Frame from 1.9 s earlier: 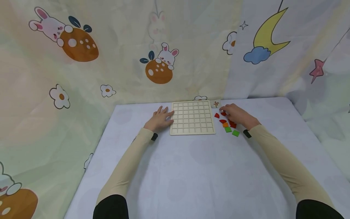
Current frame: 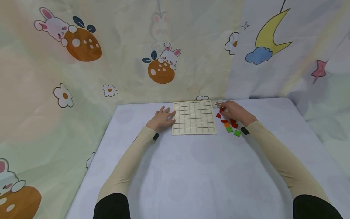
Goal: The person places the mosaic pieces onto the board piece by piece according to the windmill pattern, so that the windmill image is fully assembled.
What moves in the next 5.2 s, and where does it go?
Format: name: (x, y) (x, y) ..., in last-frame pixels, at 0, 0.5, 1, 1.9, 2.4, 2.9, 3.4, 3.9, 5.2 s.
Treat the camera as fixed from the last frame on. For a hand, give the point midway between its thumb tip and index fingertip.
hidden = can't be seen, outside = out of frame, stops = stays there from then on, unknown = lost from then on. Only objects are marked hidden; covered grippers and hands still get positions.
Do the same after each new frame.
red quarter-circle mosaic tile: (221, 110) (203, 108) (193, 108) stops
right hand: (222, 112) (204, 110) (193, 109) (193, 109) (195, 107) (202, 105) (214, 112) (220, 116) (219, 115)

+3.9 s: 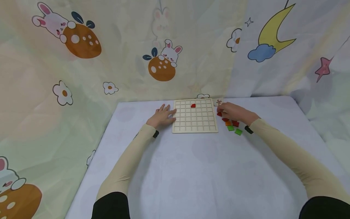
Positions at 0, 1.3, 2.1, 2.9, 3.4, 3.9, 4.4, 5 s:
red quarter-circle mosaic tile: (219, 114) (219, 112) (196, 111) (193, 109) stops
right hand: (221, 114) (220, 114) (198, 112) (194, 111) (194, 111) (196, 110) (197, 111) (205, 107)

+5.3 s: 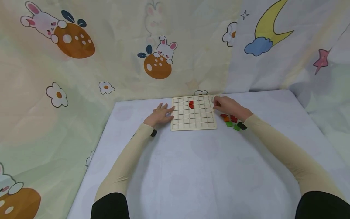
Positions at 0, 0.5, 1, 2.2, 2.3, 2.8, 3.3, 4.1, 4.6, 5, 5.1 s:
red quarter-circle mosaic tile: (224, 116) (224, 116) (223, 113) (220, 112) (220, 112) (206, 109) (192, 111) stops
right hand: (216, 108) (223, 113) (224, 115) (223, 114) (223, 114) (207, 111) (194, 114) (194, 112) (193, 113) (199, 110) (202, 108)

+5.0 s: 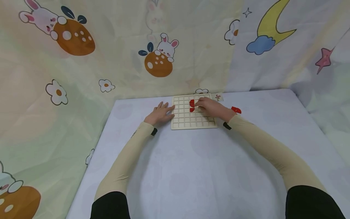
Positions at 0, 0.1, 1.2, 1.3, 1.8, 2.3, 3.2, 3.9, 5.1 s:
red quarter-circle mosaic tile: hidden hidden (233, 113) (233, 113) (233, 113) (232, 111) (229, 111) (211, 111) (186, 110)
right hand: (200, 108) (203, 107) (235, 112) (235, 113) (236, 113) (235, 113) (231, 113) (212, 108) (184, 107)

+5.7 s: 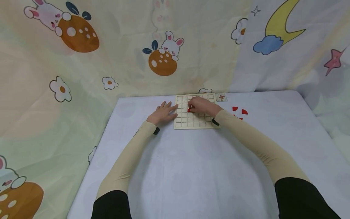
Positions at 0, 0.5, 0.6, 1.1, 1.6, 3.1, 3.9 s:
right hand: (191, 110) (191, 111) (191, 111) (190, 109) (190, 112) (196, 105) (236, 106)

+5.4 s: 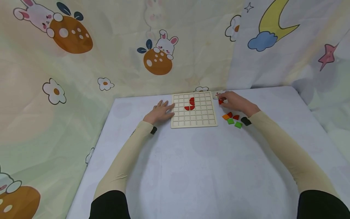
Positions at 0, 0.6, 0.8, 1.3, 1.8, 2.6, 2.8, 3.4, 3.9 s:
red quarter-circle mosaic tile: (221, 102) (202, 103) (199, 103) stops
right hand: (222, 103) (203, 104) (201, 104) (198, 105) (197, 104) (199, 105) (199, 104) (223, 105) (243, 110)

